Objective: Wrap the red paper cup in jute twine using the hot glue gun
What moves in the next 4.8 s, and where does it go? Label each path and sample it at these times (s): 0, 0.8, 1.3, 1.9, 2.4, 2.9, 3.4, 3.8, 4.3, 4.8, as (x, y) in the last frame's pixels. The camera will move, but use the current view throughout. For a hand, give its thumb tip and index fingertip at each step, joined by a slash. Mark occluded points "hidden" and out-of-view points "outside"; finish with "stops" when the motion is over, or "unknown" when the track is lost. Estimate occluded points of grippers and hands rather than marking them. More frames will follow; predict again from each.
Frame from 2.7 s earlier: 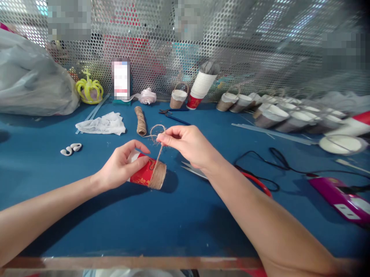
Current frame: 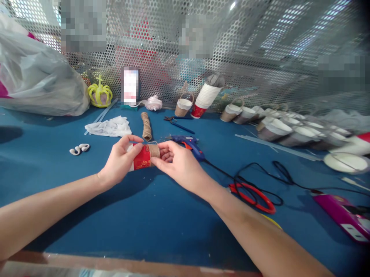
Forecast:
red paper cup: (145, 156) (149, 160) (147, 166) (148, 165) (146, 165) stops
blue hot glue gun: (187, 143) (187, 143) (187, 143) (188, 143) (199, 139) (186, 167) (180, 173) (179, 175) (178, 177) (182, 173)
left hand: (144, 144)/(141, 143) (153, 147)/(155, 143) (152, 150)/(154, 153) (151, 154)/(147, 157) (149, 152)/(145, 155) (147, 151)/(143, 153) stops
right hand: (153, 158)/(155, 149) (157, 172)/(159, 152) (153, 177)/(151, 158) (190, 149)/(193, 150) (189, 149)/(190, 150) (179, 175)/(183, 180) (178, 179)/(184, 184) (177, 181)/(182, 185) (179, 182)/(182, 185) (179, 177)/(185, 183)

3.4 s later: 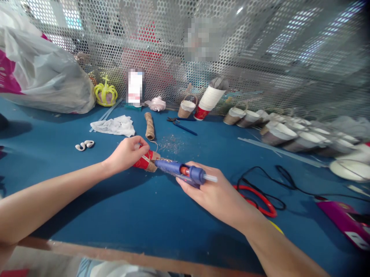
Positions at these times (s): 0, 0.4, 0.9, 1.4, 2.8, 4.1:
blue hot glue gun: (182, 171) (181, 173) (180, 175) (184, 170) (192, 162) (188, 170)
right hand: (179, 176)/(185, 182) (179, 178)/(184, 183) (181, 180)/(183, 183) (180, 175)/(186, 180) (186, 171)/(200, 186) (184, 176)/(188, 180)

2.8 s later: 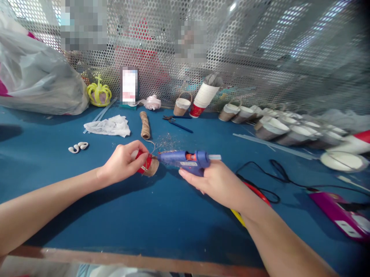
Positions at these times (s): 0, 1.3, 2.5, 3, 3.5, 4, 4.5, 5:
red paper cup: (147, 164) (145, 163) (145, 162) (145, 163) (146, 164) (147, 164) (149, 160) (156, 176)
blue hot glue gun: (186, 160) (183, 168) (179, 173) (183, 168) (185, 161) (197, 136) (185, 137) (194, 140)
jute twine strand: (151, 145) (151, 145) (150, 144) (150, 145) (151, 145) (151, 145) (152, 143) (157, 152)
left hand: (147, 155)/(145, 157) (146, 152)/(144, 155) (145, 151)/(143, 154) (146, 151)/(144, 155) (146, 153)/(145, 156) (147, 154)/(145, 157) (148, 150)/(148, 153) (155, 173)/(156, 173)
right hand: (181, 169)/(195, 184) (180, 174)/(183, 179) (179, 180)/(184, 184) (180, 177)/(184, 182) (180, 169)/(187, 178) (188, 145)/(193, 149) (185, 137)/(192, 145) (153, 145)/(151, 169)

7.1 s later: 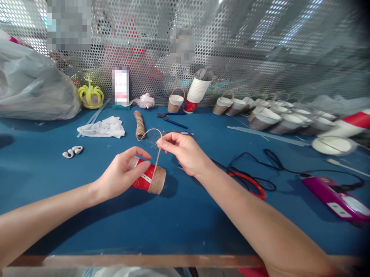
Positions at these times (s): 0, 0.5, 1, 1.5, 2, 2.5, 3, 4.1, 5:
red paper cup: (148, 176) (150, 176) (150, 176) (149, 174) (149, 174) (138, 155) (139, 154) (140, 160) (138, 162)
blue hot glue gun: (184, 135) (184, 135) (184, 135) (184, 135) (184, 135) (184, 135) (184, 135) (184, 135) (180, 145)
jute twine strand: (159, 151) (158, 153) (154, 155) (159, 151) (150, 151) (143, 144) (141, 142) (135, 140) (135, 140)
left hand: (150, 163)/(149, 161) (151, 164)/(149, 163) (148, 164)/(148, 163) (149, 164)/(149, 164) (148, 162)/(146, 161) (136, 141)/(135, 138) (138, 142)/(136, 139) (140, 147)/(141, 152) (139, 148)/(137, 154)
right hand: (156, 141)/(159, 144) (154, 145)/(157, 147) (149, 152)/(153, 154) (156, 144)/(159, 147) (146, 153)/(151, 157) (146, 155)/(148, 144) (147, 157)/(148, 145) (173, 132)/(173, 132) (173, 158)/(173, 161)

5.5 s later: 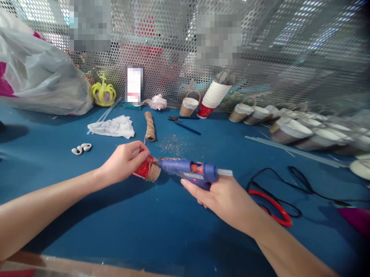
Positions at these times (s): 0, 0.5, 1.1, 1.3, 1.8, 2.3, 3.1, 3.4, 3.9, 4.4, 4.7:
blue hot glue gun: (191, 170) (187, 180) (191, 177) (191, 177) (193, 173) (193, 170) (194, 167) (195, 168) (190, 182) (193, 170) (191, 166)
left hand: (149, 153)/(146, 159) (148, 152)/(146, 158) (148, 153)/(147, 159) (149, 155)/(147, 160) (149, 156)/(147, 161) (150, 157)/(149, 162) (149, 159)/(149, 164) (150, 159)/(149, 163) (150, 156)/(147, 161) (149, 159)/(148, 162) (148, 161)/(148, 165)
right hand: (183, 181)/(191, 192) (183, 186)/(187, 192) (184, 183)/(185, 189) (186, 182)/(183, 188) (186, 182)/(195, 193) (187, 181)/(199, 196) (186, 178)/(202, 193) (187, 179)/(203, 197) (189, 187)/(184, 193) (187, 179)/(198, 192) (184, 175)/(196, 190)

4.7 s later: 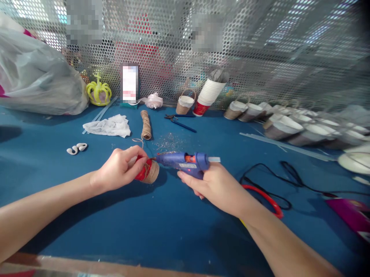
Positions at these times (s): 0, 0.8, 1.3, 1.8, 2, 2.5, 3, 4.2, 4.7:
red paper cup: (146, 170) (143, 167) (144, 164) (147, 170) (148, 169) (152, 175) (146, 174) (151, 178) (151, 178)
blue hot glue gun: (186, 162) (183, 178) (205, 144) (184, 136) (182, 137) (187, 138) stops
jute twine strand: (140, 142) (141, 142) (140, 141) (142, 142) (142, 141) (153, 146) (162, 148) (160, 153) (157, 156)
left hand: (144, 159)/(144, 163) (144, 153)/(142, 158) (141, 151)/(140, 156) (144, 157)/(146, 161) (145, 160)/(147, 162) (147, 167)/(151, 164) (150, 157)/(146, 156) (147, 168)/(148, 165) (145, 170)/(147, 167)
right hand: (179, 172)/(191, 186) (180, 185)/(189, 194) (191, 154)/(195, 162) (183, 134)/(189, 144) (182, 133)/(185, 140) (148, 142)/(148, 148) (160, 137)/(160, 142) (157, 144)/(156, 151) (153, 149)/(152, 157)

